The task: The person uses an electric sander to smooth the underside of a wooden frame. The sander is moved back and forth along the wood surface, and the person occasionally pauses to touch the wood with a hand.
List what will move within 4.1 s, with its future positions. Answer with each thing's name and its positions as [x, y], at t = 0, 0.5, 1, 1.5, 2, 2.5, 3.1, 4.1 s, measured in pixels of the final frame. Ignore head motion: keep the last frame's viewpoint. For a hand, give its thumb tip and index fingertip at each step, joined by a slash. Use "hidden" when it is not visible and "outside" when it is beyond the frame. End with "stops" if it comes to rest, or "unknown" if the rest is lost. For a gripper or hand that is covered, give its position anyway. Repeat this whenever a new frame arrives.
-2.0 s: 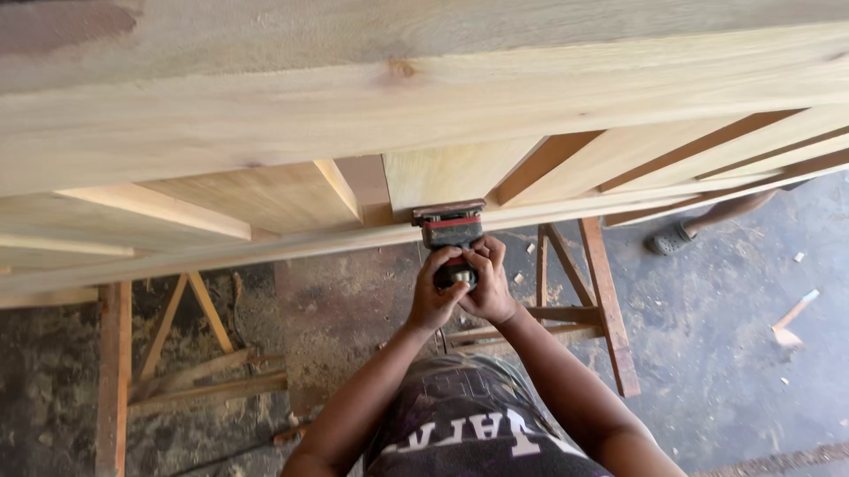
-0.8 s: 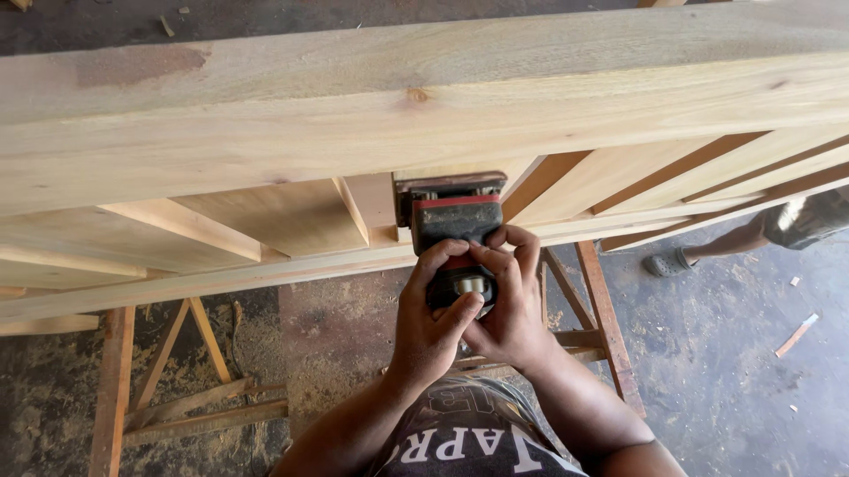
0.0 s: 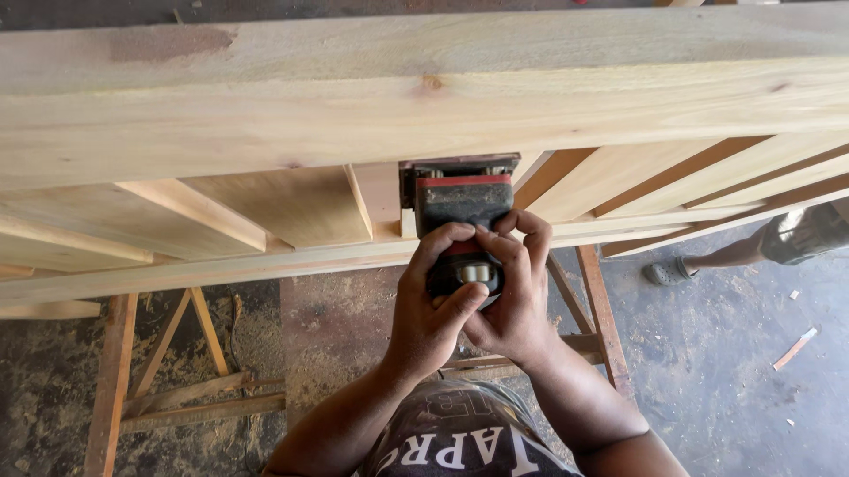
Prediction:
red and black electric sander: [462, 216] [504, 214] [512, 214] [463, 255] [468, 251] [467, 233] [411, 251] [506, 214]
left hand: [484, 291]/[469, 236] [530, 282]/[515, 234] [534, 294]/[514, 241] [477, 302]/[469, 267] [483, 297]/[480, 262] [481, 293]/[474, 253] [403, 306]/[398, 266] [533, 283]/[517, 242]
right hand: [449, 286]/[488, 231] [495, 281]/[526, 226] [503, 286]/[539, 232] [458, 298]/[477, 263] [461, 296]/[480, 259] [459, 285]/[485, 249] [399, 315]/[415, 272] [503, 283]/[533, 243]

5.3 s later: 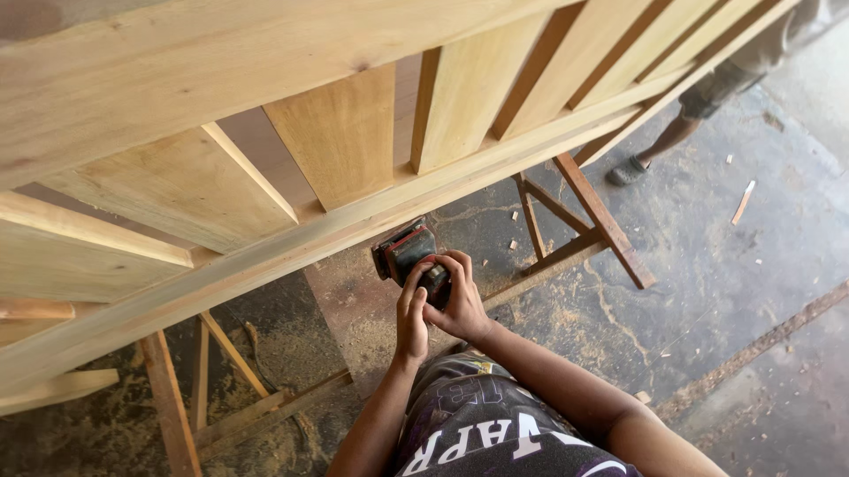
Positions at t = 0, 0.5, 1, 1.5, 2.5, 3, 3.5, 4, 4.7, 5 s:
red and black electric sander: [411, 258] [432, 266] [501, 261] [495, 246] [367, 250] [371, 161] [366, 139] [361, 119] [344, 115] [350, 110]
left hand: [423, 289]/[432, 265] [430, 331]/[427, 305] [477, 338]/[459, 342] [471, 356]/[426, 324] [287, 400]/[279, 411] [316, 253]/[308, 220] [388, 204]/[381, 167] [386, 200]/[401, 153] [371, 183]/[388, 151] [373, 179]/[391, 147]
right hand: [420, 301]/[442, 256] [435, 308]/[467, 263] [519, 286]/[529, 245] [555, 232]/[517, 215] [379, 275]/[411, 245] [366, 200]/[407, 170] [386, 196]/[390, 162] [414, 182]/[393, 152] [391, 175]/[375, 152] [392, 170]/[380, 146]

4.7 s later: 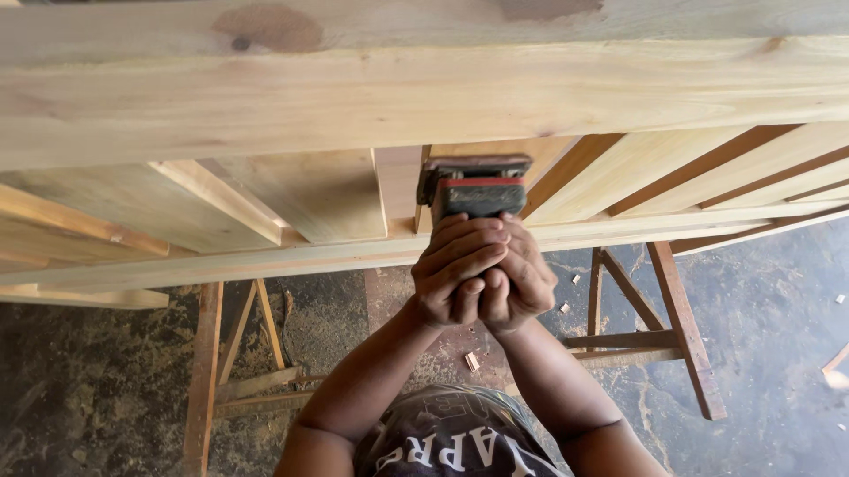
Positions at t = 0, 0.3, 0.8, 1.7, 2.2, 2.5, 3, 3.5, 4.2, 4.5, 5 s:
red and black electric sander: [475, 193] [484, 191] [515, 183] [521, 182] [473, 184] [466, 188] [548, 193] [477, 195] [476, 224] [474, 201] [460, 198]
left hand: [480, 277]/[507, 245] [484, 274]/[513, 243] [518, 273]/[547, 238] [528, 278]/[558, 245] [463, 280]/[494, 247] [452, 287]/[484, 250] [547, 294]/[576, 262] [474, 302]/[505, 269] [478, 298]/[499, 272] [465, 297]/[490, 268] [451, 298]/[477, 267]
right hand: [502, 269]/[491, 237] [505, 266]/[499, 234] [538, 263]/[529, 234] [549, 266]/[540, 236] [485, 270]/[486, 236] [472, 278]/[472, 247] [558, 291]/[552, 260] [486, 295]/[481, 264] [485, 295]/[482, 270] [488, 290]/[484, 262] [470, 290]/[468, 259]

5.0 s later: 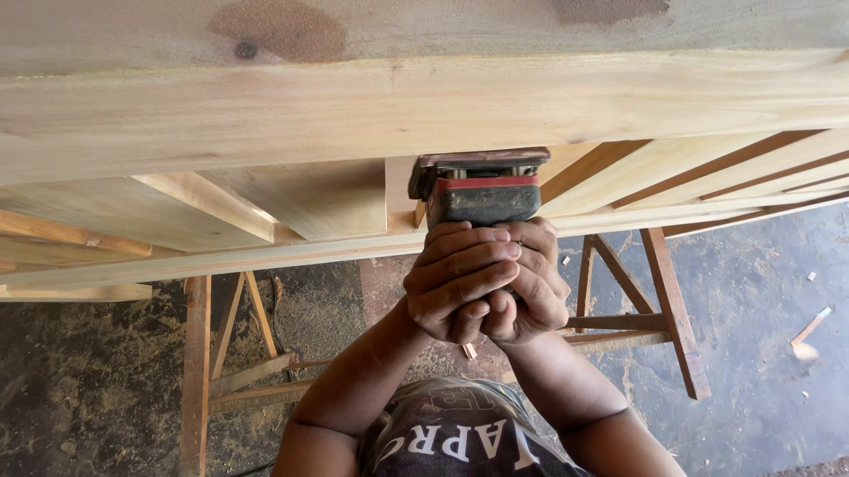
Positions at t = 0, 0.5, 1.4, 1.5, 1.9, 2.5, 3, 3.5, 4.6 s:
red and black electric sander: [482, 193] [465, 208] [485, 234] [500, 230] [517, 214] [502, 215] [513, 202] [514, 195] [539, 208]
left hand: [474, 302]/[500, 268] [459, 298]/[492, 265] [497, 297]/[510, 270] [514, 295]/[527, 267] [520, 299]/[536, 272] [510, 291]/[530, 266] [510, 289]/[528, 264] [512, 285]/[530, 258] [549, 278]/[567, 254]
right hand: [493, 292]/[488, 258] [474, 288]/[471, 259] [502, 280]/[500, 266] [518, 277]/[517, 263] [536, 282]/[537, 271] [516, 277]/[520, 267] [526, 275]/[527, 260] [527, 273]/[529, 260] [556, 262]/[554, 260]

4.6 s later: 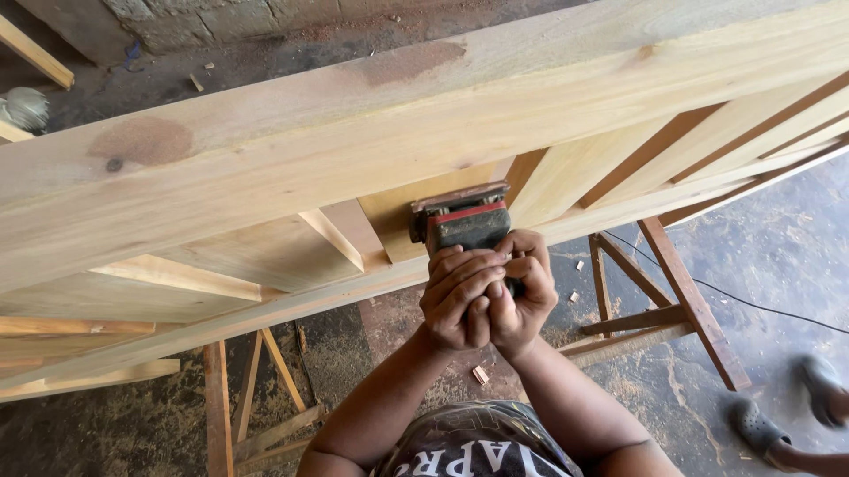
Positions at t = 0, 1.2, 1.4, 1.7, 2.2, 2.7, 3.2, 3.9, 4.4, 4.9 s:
red and black electric sander: [466, 225] [434, 274] [432, 278] [442, 275] [440, 277] [446, 276] [470, 270] [409, 288] [495, 266] [453, 283]
left hand: [482, 290]/[500, 264] [444, 299]/[448, 293] [443, 301]/[448, 296] [456, 299]/[458, 293] [454, 299]/[454, 289] [460, 297]/[461, 291] [482, 288]/[482, 281] [420, 310]/[424, 302] [506, 287]/[501, 278] [463, 306]/[459, 292]
right hand: [491, 274]/[497, 271] [445, 306]/[458, 290] [444, 309]/[455, 290] [453, 306]/[462, 290] [453, 306]/[460, 295] [454, 305]/[465, 292] [483, 301]/[492, 284] [412, 321]/[428, 304] [508, 295]/[515, 281] [460, 316]/[472, 297]

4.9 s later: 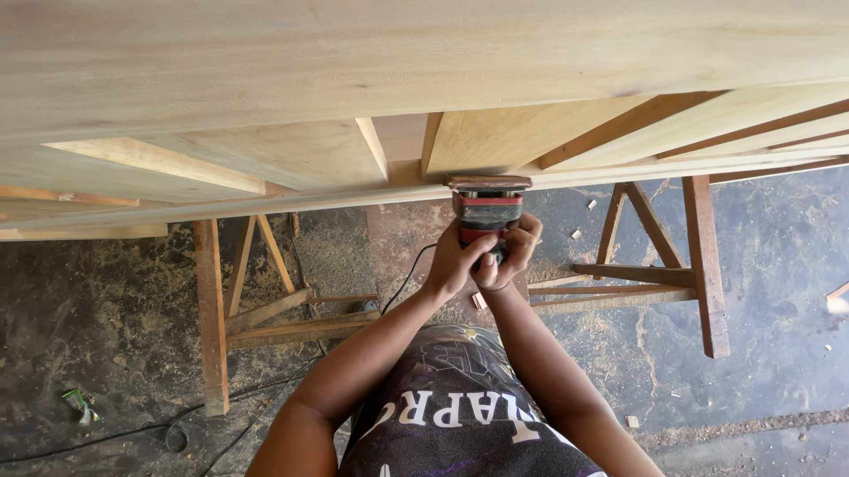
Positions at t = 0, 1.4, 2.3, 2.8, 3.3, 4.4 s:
red and black electric sander: [487, 212] [463, 214] [525, 208] [463, 204] [470, 199] [484, 207]
left hand: [491, 240]/[487, 220] [466, 246]/[465, 225] [532, 237]/[524, 219] [470, 231]/[470, 219] [470, 240]/[476, 223] [486, 239]/[484, 221]
right hand: [490, 253]/[504, 232] [461, 254]/[480, 233] [538, 246]/[545, 227] [470, 244]/[484, 221] [475, 254]/[497, 223] [491, 250]/[505, 224]

